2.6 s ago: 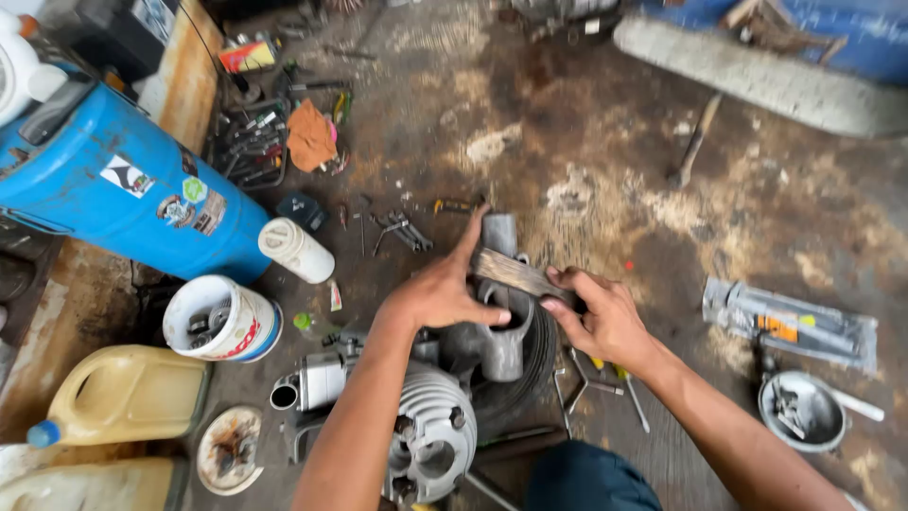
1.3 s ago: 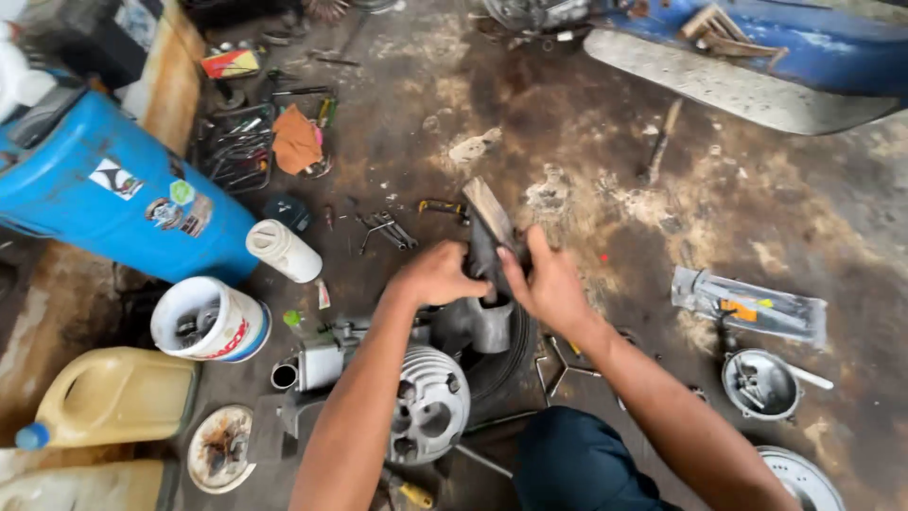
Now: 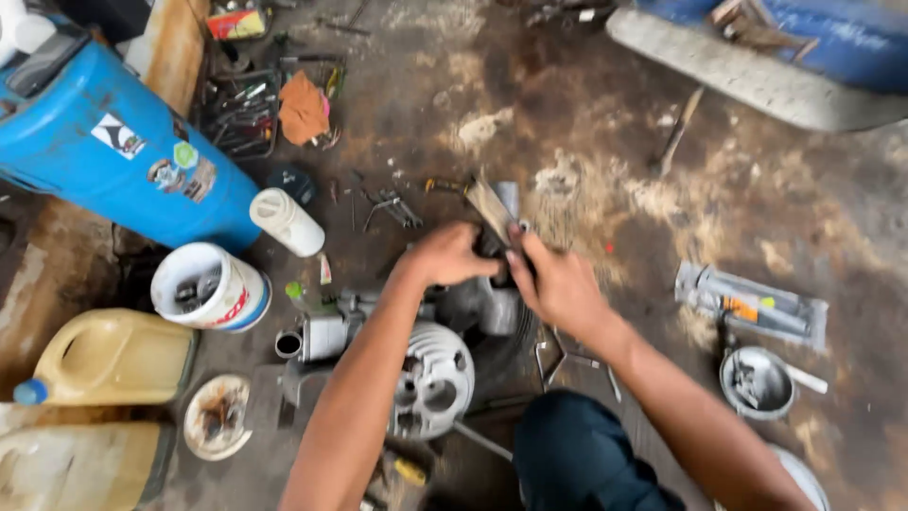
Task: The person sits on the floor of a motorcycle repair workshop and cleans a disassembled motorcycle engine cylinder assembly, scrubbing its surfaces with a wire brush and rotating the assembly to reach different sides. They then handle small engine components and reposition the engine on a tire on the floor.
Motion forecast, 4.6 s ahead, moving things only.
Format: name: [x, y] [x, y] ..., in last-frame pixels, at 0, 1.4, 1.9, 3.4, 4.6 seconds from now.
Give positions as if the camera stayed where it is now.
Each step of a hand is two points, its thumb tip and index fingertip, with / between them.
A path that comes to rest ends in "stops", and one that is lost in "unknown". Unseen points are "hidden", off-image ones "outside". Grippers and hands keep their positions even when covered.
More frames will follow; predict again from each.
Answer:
wooden-handled wire brush: [501, 223] [565, 226] [551, 240] [587, 243] [538, 223]
left hand: [505, 272]/[473, 262] [495, 315]/[473, 274] [496, 320]/[482, 280] [494, 322]/[474, 289] [431, 353]/[404, 310]
right hand: [510, 260]/[517, 251] [536, 216]/[564, 213] [521, 241]/[549, 240] [575, 231]/[590, 238] [511, 244]/[518, 225]

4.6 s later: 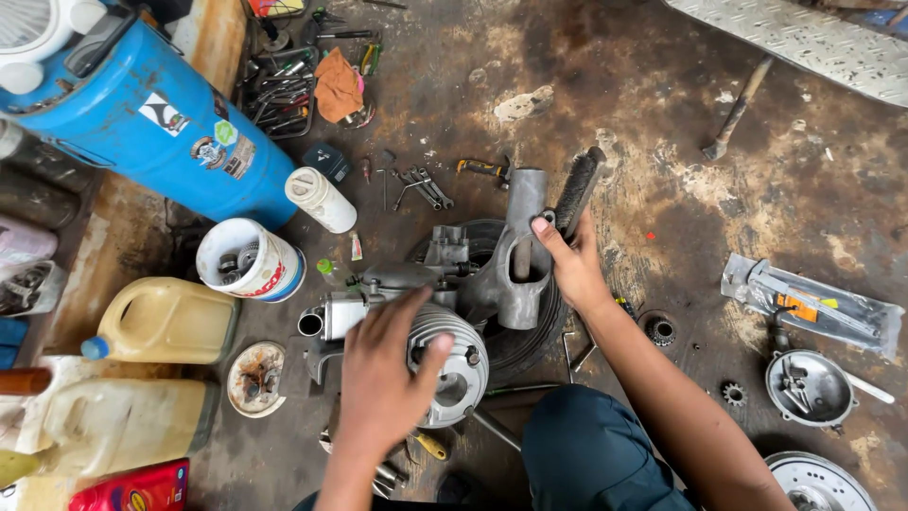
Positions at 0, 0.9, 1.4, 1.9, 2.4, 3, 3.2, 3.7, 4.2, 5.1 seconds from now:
wooden-handled wire brush: [570, 206] [555, 181] [558, 177] [564, 176] [568, 174] [564, 169] [560, 170] [587, 187] [612, 226] [581, 188]
silver engine assembly with finned cylinder: [447, 301] [443, 301] [440, 299] [442, 297] [437, 303] [438, 303] [439, 300] [443, 300] [448, 310] [423, 290]
left hand: [452, 336]/[427, 291] [464, 359]/[420, 332] [434, 405]/[416, 407] [443, 402]/[415, 397] [436, 412]/[431, 393] [474, 337]/[426, 315] [469, 338]/[430, 316] [459, 346]/[431, 324] [430, 348]/[414, 321] [393, 307]/[364, 269]
right hand: [540, 227]/[549, 207] [525, 203]/[537, 184] [527, 199]/[535, 180] [532, 196]/[541, 180] [528, 187]/[544, 182] [520, 193]/[542, 177] [516, 196]/[538, 176] [541, 212]/[563, 205] [562, 244]/[584, 236] [520, 204]/[551, 191]

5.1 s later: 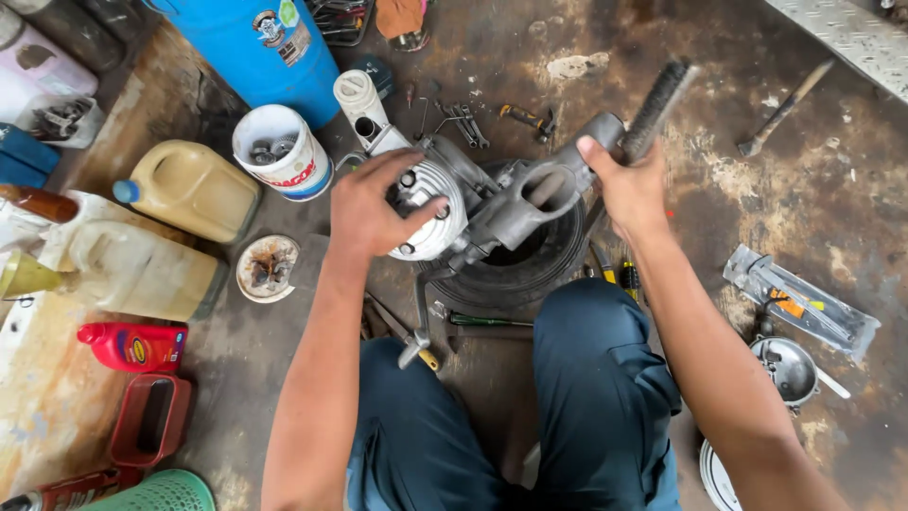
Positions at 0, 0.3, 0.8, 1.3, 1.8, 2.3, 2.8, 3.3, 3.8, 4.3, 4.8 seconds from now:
wooden-handled wire brush: [643, 131] [616, 112] [620, 118] [609, 113] [627, 132] [666, 194] [673, 195] [658, 197] [625, 145] [551, 107] [520, 113]
silver engine assembly with finned cylinder: [468, 199] [451, 191] [446, 191] [442, 189] [459, 197] [489, 225] [489, 234] [489, 228] [489, 215] [443, 186] [428, 190]
left hand: [440, 203]/[422, 159] [411, 186]/[378, 152] [426, 211]/[367, 168] [425, 223]/[370, 169] [442, 236]/[390, 176] [483, 280]/[444, 211] [473, 287]/[445, 216] [477, 283]/[445, 214] [476, 255]/[453, 180] [403, 221]/[352, 152] [387, 216]/[325, 159]
right hand: [579, 136]/[611, 131] [558, 123]/[593, 122] [561, 120]/[590, 123] [560, 114]/[584, 119] [575, 130]/[600, 132] [616, 194]/[639, 195] [645, 201]/[661, 202] [676, 204]/[662, 203] [622, 160]/[627, 141] [517, 135]/[549, 76] [491, 143]/[529, 83]

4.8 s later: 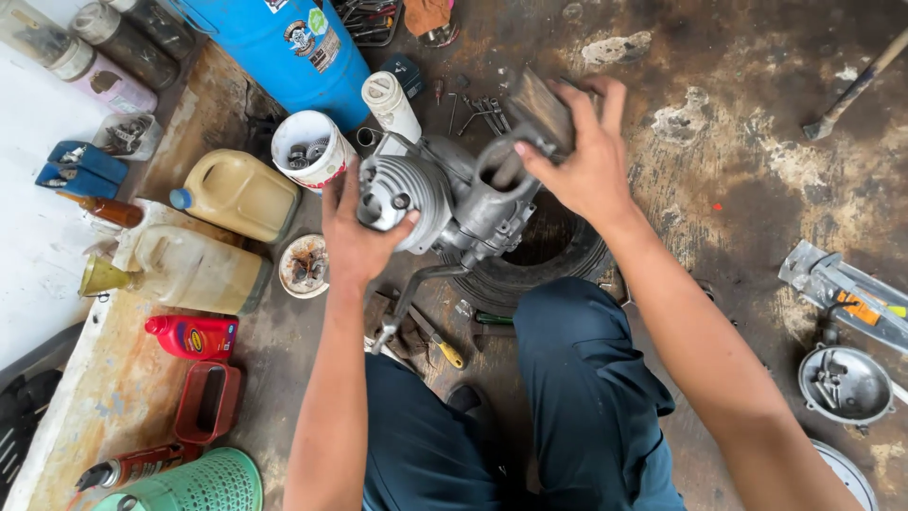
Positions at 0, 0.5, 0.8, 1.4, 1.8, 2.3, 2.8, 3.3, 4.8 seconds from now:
wooden-handled wire brush: [546, 114] [514, 99] [477, 86] [458, 98] [449, 102] [470, 265] [448, 333] stops
silver engine assembly with finned cylinder: [454, 192] [451, 180] [438, 174] [440, 181] [439, 175] [438, 180] [441, 176] [439, 171] [450, 166]
dark claw hammer: [497, 331] [497, 331] [497, 331] [497, 331] [497, 331] [497, 331] [497, 331] [487, 347] [499, 292]
left hand: [414, 217]/[355, 162] [416, 193]/[352, 149] [392, 189]/[347, 154] [400, 183]/[355, 150] [404, 183]/[354, 145] [406, 179]/[353, 140] [411, 178]/[358, 137] [408, 164]/[357, 127] [423, 151]/[373, 114]
right hand: [517, 144]/[557, 82] [528, 116]/[568, 59] [505, 112]/[538, 52] [516, 112]/[542, 56] [527, 113]/[552, 58] [551, 297]/[550, 263] [514, 352]/[506, 330] [511, 344]/[506, 335] [525, 320]/[525, 296]

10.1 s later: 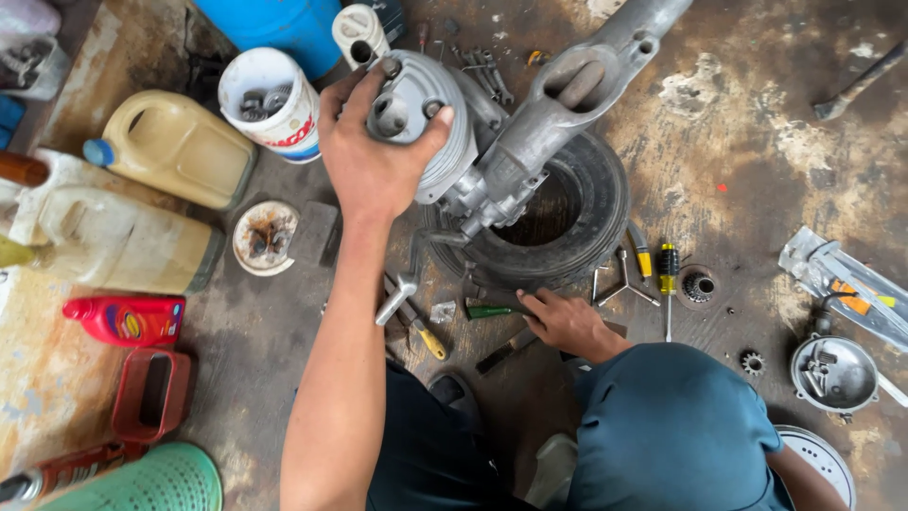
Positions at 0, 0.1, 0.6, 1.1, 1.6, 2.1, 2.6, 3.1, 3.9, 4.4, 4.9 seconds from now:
wooden-handled wire brush: [516, 343] [516, 343] [516, 343] [516, 343] [532, 313] [645, 241] [613, 150] [555, 164] [588, 191] [718, 141] [733, 154]
silver engine assembly with finned cylinder: [480, 139] [482, 140] [480, 149] [492, 155] [506, 156] [503, 160] [471, 129] [465, 131] [472, 153] [498, 165] [541, 181]
dark claw hammer: [505, 297] [513, 274] [487, 314] [503, 311] [503, 311] [503, 311] [503, 311] [503, 311] [503, 311] [503, 311] hidden
left hand: [444, 120]/[386, 68] [444, 122]/[387, 71] [466, 151]/[408, 93] [485, 173]/[430, 111] [486, 175]/[432, 121] [485, 164]/[433, 112] [424, 118]/[372, 73] [419, 117]/[368, 78] [434, 160]/[385, 121] [464, 180]/[415, 136] [516, 207]/[482, 134]
right hand: [532, 316]/[521, 292] [535, 300]/[534, 273] [511, 318]/[487, 304] [513, 312]/[504, 296] [538, 331]/[540, 307] [649, 265]/[652, 244] [591, 180]/[611, 151] [547, 185]/[561, 166] [592, 213]/[600, 189] [702, 166]/[737, 148] [712, 131]/[734, 148]

